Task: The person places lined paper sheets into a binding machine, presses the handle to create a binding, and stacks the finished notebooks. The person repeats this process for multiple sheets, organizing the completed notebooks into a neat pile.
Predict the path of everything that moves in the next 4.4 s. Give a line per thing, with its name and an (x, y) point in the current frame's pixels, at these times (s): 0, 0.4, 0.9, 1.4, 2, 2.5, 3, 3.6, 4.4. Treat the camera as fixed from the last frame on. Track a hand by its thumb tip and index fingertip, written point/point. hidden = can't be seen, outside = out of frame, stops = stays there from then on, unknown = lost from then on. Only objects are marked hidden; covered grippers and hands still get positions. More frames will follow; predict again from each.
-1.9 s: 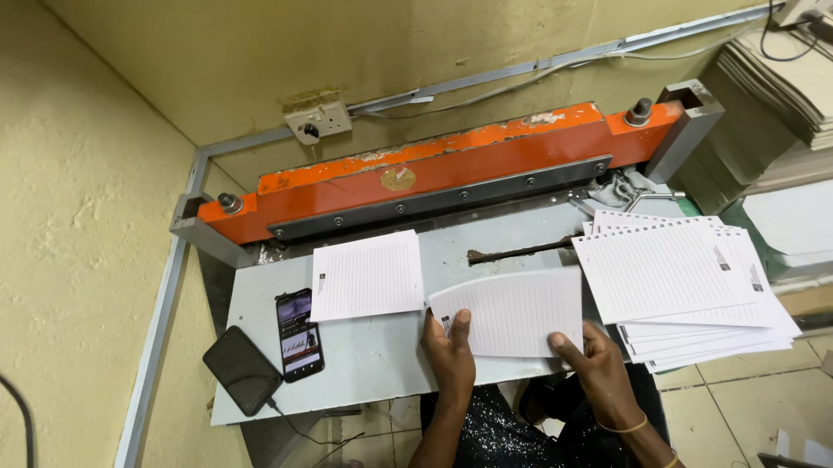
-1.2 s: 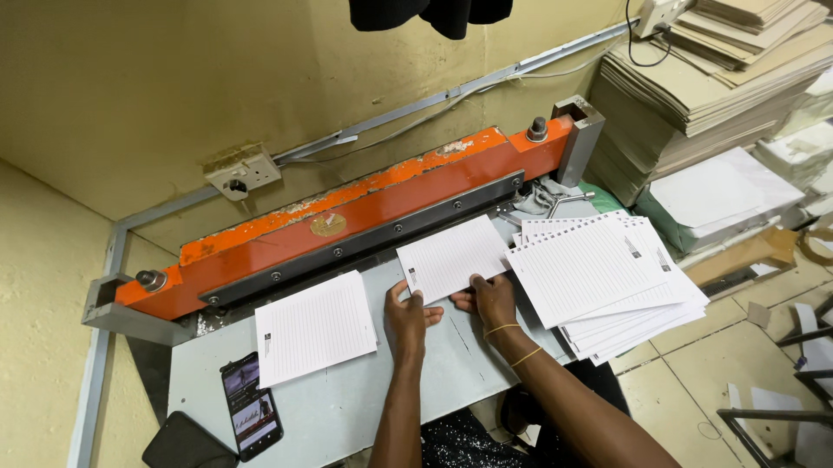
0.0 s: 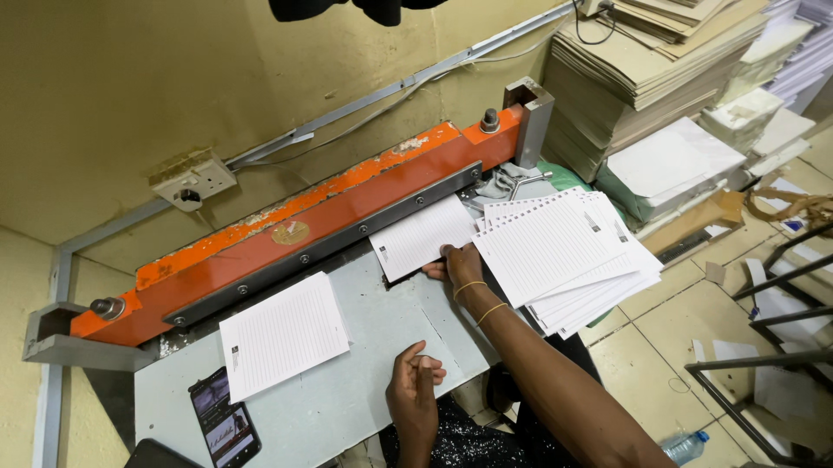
pile of punched lined sheets: (565, 257) (565, 257) (567, 266) (571, 258) (585, 256) (577, 261) stops
bundle of lined sheets: (423, 238) (396, 269) (570, 250) (572, 247) (589, 248) (578, 253) stops
bundle of lined sheets: hidden hidden hidden hidden hidden hidden hidden (274, 324) (395, 351)
left hand: (425, 358)/(425, 343) (426, 348)/(429, 338) (473, 219)/(467, 207) (552, 204)/(531, 196) (552, 203)/(537, 195) (332, 347)/(331, 339) (304, 358)/(301, 352) (286, 348)/(290, 344) (353, 372)/(354, 351)
right hand: (444, 249)/(450, 248) (430, 262)/(439, 272) (616, 303)/(574, 268) (564, 302)/(619, 288) (567, 282)/(622, 294) (554, 385)/(557, 362) (462, 390)/(451, 383) (368, 314)/(359, 327) (440, 337)/(436, 323)

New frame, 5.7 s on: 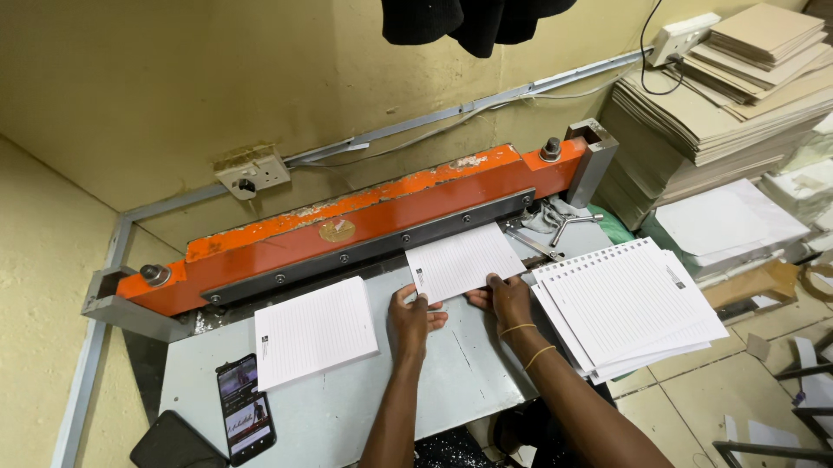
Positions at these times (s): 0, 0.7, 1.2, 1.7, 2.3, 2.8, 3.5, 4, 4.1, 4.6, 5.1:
bundle of lined sheets: (463, 263) (467, 262) (459, 263) (633, 267) (629, 300) stops
bundle of lined sheets: hidden hidden hidden hidden (316, 336) (408, 380) (463, 374) (466, 282) (467, 275) (470, 263) (469, 267)
left hand: (422, 298)/(414, 290) (426, 291)/(417, 279) (414, 321)/(397, 309) (332, 364)/(329, 359) (318, 368)/(321, 366) (346, 382)/(349, 368) (420, 379)/(384, 369) (421, 305)/(418, 303) (423, 312)/(417, 305) (426, 293)/(417, 283) (426, 293)/(418, 280)
right hand: (491, 278)/(490, 280) (494, 272)/(494, 275) (488, 279)/(484, 281) (661, 322)/(642, 295) (360, 312)/(370, 336) (461, 367)/(492, 374) (505, 379)/(508, 376) (499, 299)/(495, 300) (498, 290)/(493, 292) (498, 274)/(495, 279) (499, 274)/(499, 277)

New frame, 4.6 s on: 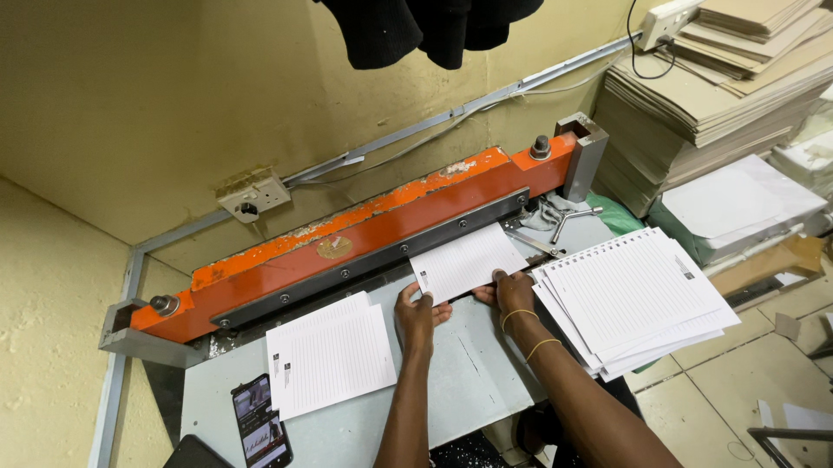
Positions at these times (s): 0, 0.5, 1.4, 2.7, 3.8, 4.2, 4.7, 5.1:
bundle of lined sheets: (467, 263) (467, 267) (640, 250) (612, 299) (612, 299) hidden hidden hidden
bundle of lined sheets: hidden hidden hidden (411, 367) (462, 339) (466, 274) (467, 261) (468, 261)
left hand: (427, 296)/(418, 286) (427, 296)/(419, 284) (352, 382)/(352, 373) (346, 389)/(352, 376) (420, 344)/(408, 335) (422, 306)/(416, 303) (427, 290)/(416, 281) (427, 290)/(416, 279)
right hand: (497, 271)/(496, 276) (499, 271)/(499, 274) (677, 319)/(665, 292) (450, 351)/(469, 350) (515, 368)/(529, 357) (493, 292)/(488, 298) (492, 275)/(493, 277) (493, 272)/(495, 273)

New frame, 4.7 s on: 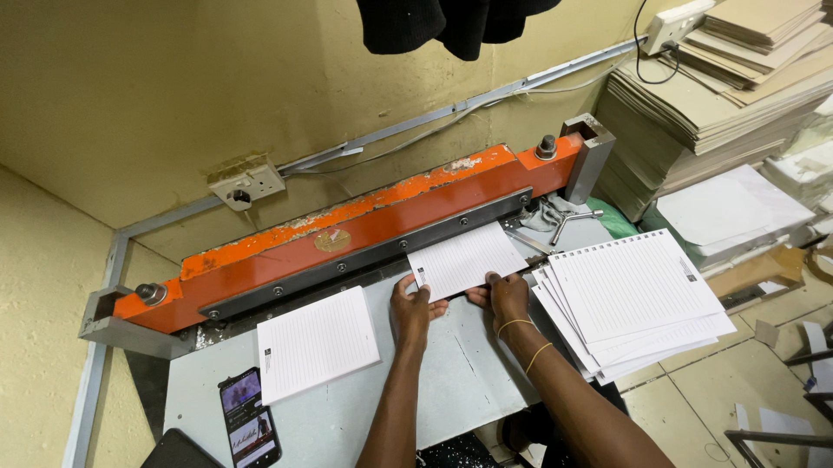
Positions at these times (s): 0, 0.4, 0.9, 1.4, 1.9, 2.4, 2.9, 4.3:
bundle of lined sheets: (466, 260) (467, 260) (456, 273) (647, 255) (628, 282) stops
bundle of lined sheets: hidden hidden hidden hidden (309, 336) (368, 360) (449, 373) (468, 261)
left hand: (424, 288)/(414, 278) (425, 288)/(414, 276) (358, 382)/(356, 369) (337, 369)/(337, 363) (315, 360)/(319, 354) (304, 376)/(295, 368) (399, 384)/(398, 372) (424, 291)/(415, 280)
right hand: (491, 275)/(491, 277) (492, 272)/(493, 274) (480, 288)/(481, 290) (671, 334)/(629, 305) (402, 317)/(390, 338) (402, 349)/(399, 337) (493, 364)/(493, 368) (494, 273)/(497, 276)

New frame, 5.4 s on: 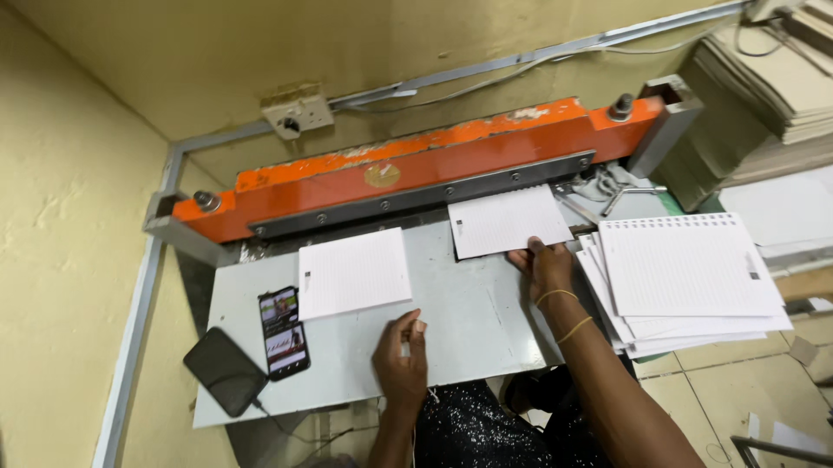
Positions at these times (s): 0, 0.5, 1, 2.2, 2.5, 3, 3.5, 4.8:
bundle of lined sheets: (508, 221) (740, 212) (676, 270) stops
bundle of lined sheets: hidden hidden (350, 269) (480, 313) (486, 293) (505, 227) (507, 220) (682, 207)
left hand: (418, 328)/(416, 315) (369, 300)/(368, 296) (351, 295)/(356, 293) (435, 317)/(426, 310) (445, 287)/(436, 279) (461, 253)/(449, 244) (464, 241)/(453, 229) (373, 302)/(372, 298)
right hand: (531, 239)/(536, 236) (745, 304)/(751, 270) (449, 273)/(430, 297) (517, 322)/(514, 330) (520, 335)/(516, 355) (532, 246)/(529, 250) (533, 235)/(534, 237) (720, 277)/(710, 289)

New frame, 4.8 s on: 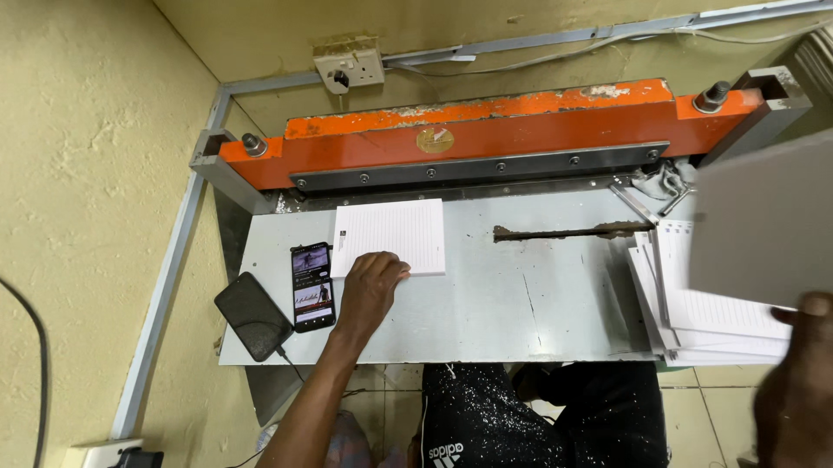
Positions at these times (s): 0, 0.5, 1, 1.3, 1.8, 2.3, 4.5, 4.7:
bundle of lined sheets: (765, 221) (727, 279) (727, 279) (727, 279) (727, 279) (727, 279) (727, 279) hidden
bundle of lined sheets: hidden (385, 240) (453, 306) (506, 313) (508, 330) (545, 250) (778, 260) (742, 273)
left hand: (406, 273)/(406, 268) (391, 269)/(392, 265) (371, 314)/(370, 301) (441, 311)/(450, 292) (460, 317)/(456, 306) (500, 243)/(494, 237) (399, 274)/(402, 267) (395, 269)/(402, 267)
right hand: (798, 303)/(781, 314) (572, 304)/(540, 302) (492, 313)/(489, 310) (549, 321)/(549, 309) (541, 328)/(537, 326) (570, 284)/(564, 295) (745, 337)/(721, 304) (716, 343)/(712, 313)

